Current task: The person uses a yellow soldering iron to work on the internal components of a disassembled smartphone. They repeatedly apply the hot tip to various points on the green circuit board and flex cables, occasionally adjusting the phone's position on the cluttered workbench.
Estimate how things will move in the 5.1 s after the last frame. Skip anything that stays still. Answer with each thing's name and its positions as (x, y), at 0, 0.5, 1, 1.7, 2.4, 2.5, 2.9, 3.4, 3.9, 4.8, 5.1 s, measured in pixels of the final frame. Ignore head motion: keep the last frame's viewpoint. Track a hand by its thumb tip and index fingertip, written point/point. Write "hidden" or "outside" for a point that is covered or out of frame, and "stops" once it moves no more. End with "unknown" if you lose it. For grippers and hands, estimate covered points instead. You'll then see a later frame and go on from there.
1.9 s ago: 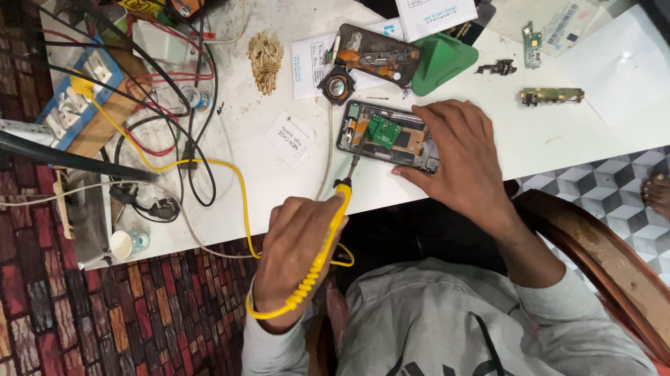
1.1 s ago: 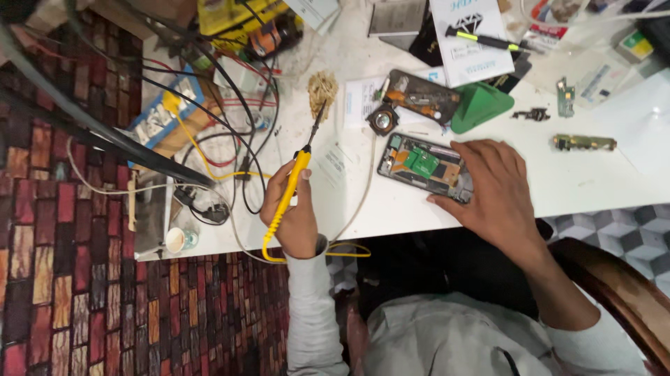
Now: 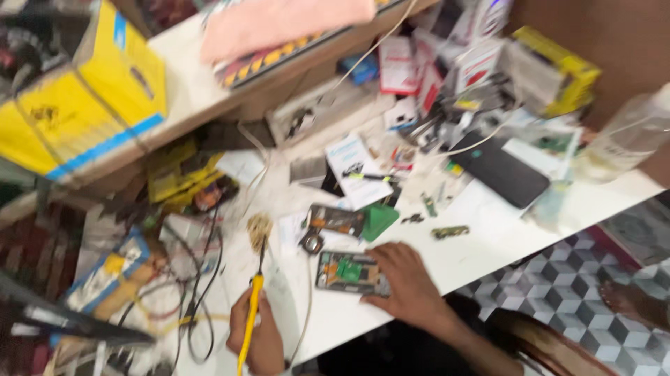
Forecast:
yellow soldering iron: (254, 300) (257, 291) (249, 294) (297, 365) (315, 363) (315, 363) (315, 363) (316, 362) (317, 360) (313, 352) (300, 347)
left hand: (262, 296)/(252, 291) (264, 291)/(250, 285) (254, 290)/(246, 285) (304, 365)/(291, 355) (322, 364)/(309, 350) (322, 364)/(309, 350) (323, 363)/(310, 350) (323, 362)/(311, 348) (323, 359)/(312, 346) (321, 356)/(310, 338) (310, 347)/(301, 326)

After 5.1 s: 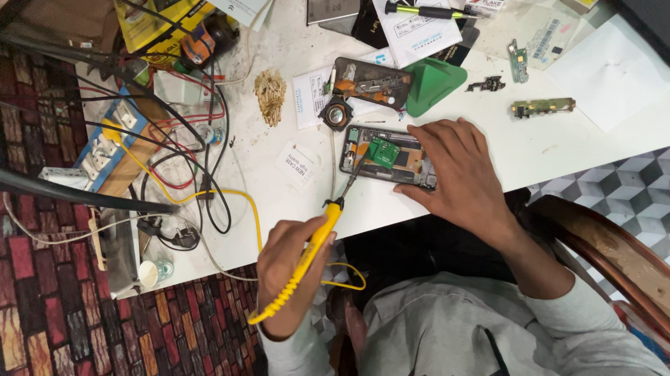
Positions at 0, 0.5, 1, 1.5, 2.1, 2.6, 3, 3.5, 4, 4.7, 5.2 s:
yellow soldering iron: (319, 236) (305, 222) (329, 236) (327, 231) (323, 231) (321, 234) (321, 235) (321, 238) (324, 238) (304, 235) (254, 207)
left hand: (331, 235)/(320, 215) (316, 223)/(309, 202) (339, 239)/(330, 218) (337, 231)/(328, 211) (333, 231)/(320, 213) (331, 236)/(318, 220) (333, 236)/(318, 218) (331, 239)/(317, 223) (334, 238)/(320, 221) (311, 235)/(299, 217) (261, 204)/(246, 194)

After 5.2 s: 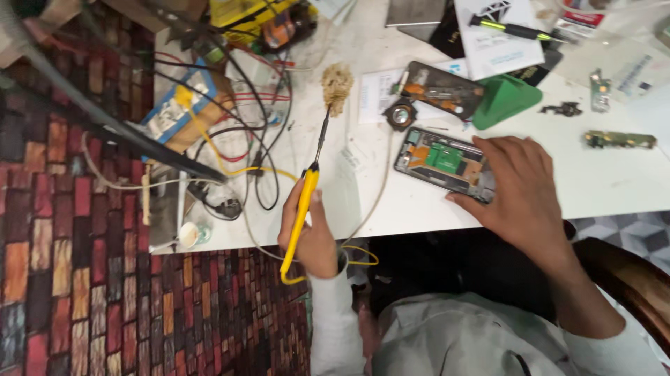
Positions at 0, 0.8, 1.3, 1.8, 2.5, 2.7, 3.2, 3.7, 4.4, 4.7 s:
yellow soldering iron: (307, 195) (313, 174) (320, 179) (367, 241) (407, 252) (407, 252) (409, 250) stops
left hand: (314, 193)/(301, 182) (322, 170)/(310, 159) (329, 174)/(317, 161) (376, 237)/(366, 222) (414, 251)/(406, 233) (414, 251)/(404, 233) (416, 249)/(407, 231) (417, 247)/(409, 228) (423, 248)/(417, 230) (422, 249)/(414, 229)

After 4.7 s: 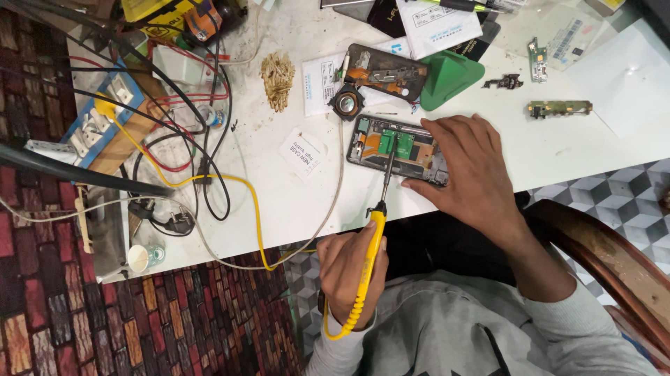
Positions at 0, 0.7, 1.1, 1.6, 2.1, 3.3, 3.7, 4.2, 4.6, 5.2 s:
yellow soldering iron: (373, 241) (370, 234) (348, 215) (326, 197) (327, 198) (331, 197) (333, 196) (348, 202) (337, 181) (310, 167)
left hand: (382, 240)/(371, 222) (378, 232)/(373, 208) (362, 213)/(359, 187) (341, 193)/(339, 172) (342, 197)/(341, 174) (349, 197)/(348, 173) (351, 195)/(351, 173) (364, 200)/(369, 172) (357, 184)/(364, 160) (329, 179)/(333, 151)

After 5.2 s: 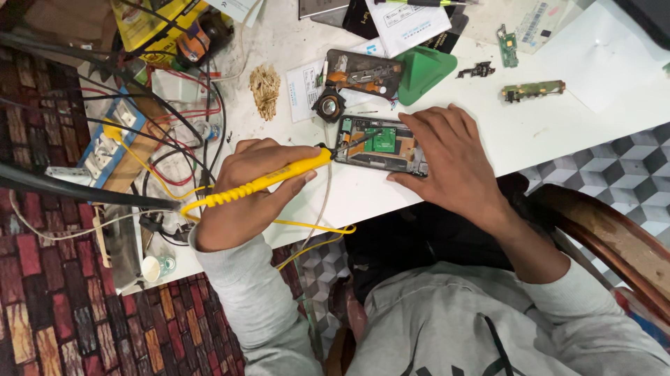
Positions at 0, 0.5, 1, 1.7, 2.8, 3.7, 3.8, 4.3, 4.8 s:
yellow soldering iron: (293, 169) (297, 169) (301, 165) (293, 149) (284, 164) (280, 166) (280, 168) (272, 184) (246, 189)
left hand: (312, 179)/(314, 153) (315, 179)/(317, 152) (323, 173)/(327, 149) (311, 159)/(317, 136) (301, 175)/(302, 149) (293, 177)/(297, 154) (291, 179)/(296, 155) (284, 188)/(283, 168) (248, 191)/(245, 174)

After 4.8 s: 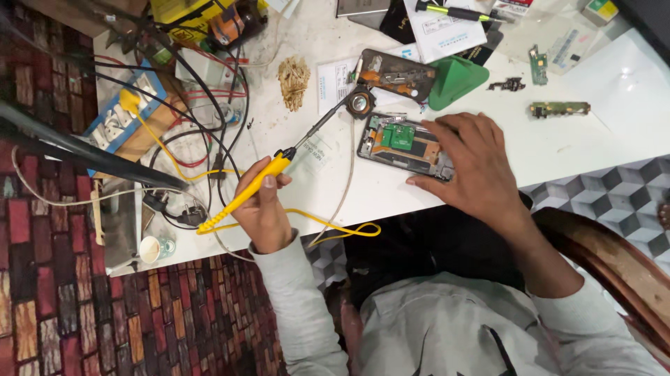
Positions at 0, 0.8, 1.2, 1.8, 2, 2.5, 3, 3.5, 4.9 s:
yellow soldering iron: (266, 174) (259, 176) (260, 174) (240, 174) (242, 167) (260, 163) (261, 171) (294, 226) (308, 207)
left hand: (269, 176)/(265, 160) (262, 176)/(256, 160) (264, 174)/(257, 158) (242, 175)/(236, 162) (248, 166)/(239, 152) (269, 159)/(260, 146) (268, 169)/(259, 157) (299, 227)/(288, 211) (308, 208)/(302, 194)
right hand: (412, 184)/(429, 125) (408, 183)/(427, 147) (412, 183)/(428, 148) (416, 175)/(425, 149) (419, 171)/(426, 150) (423, 174)/(428, 153) (423, 171)/(428, 152) (420, 168)/(433, 128) (406, 57)/(411, 58)

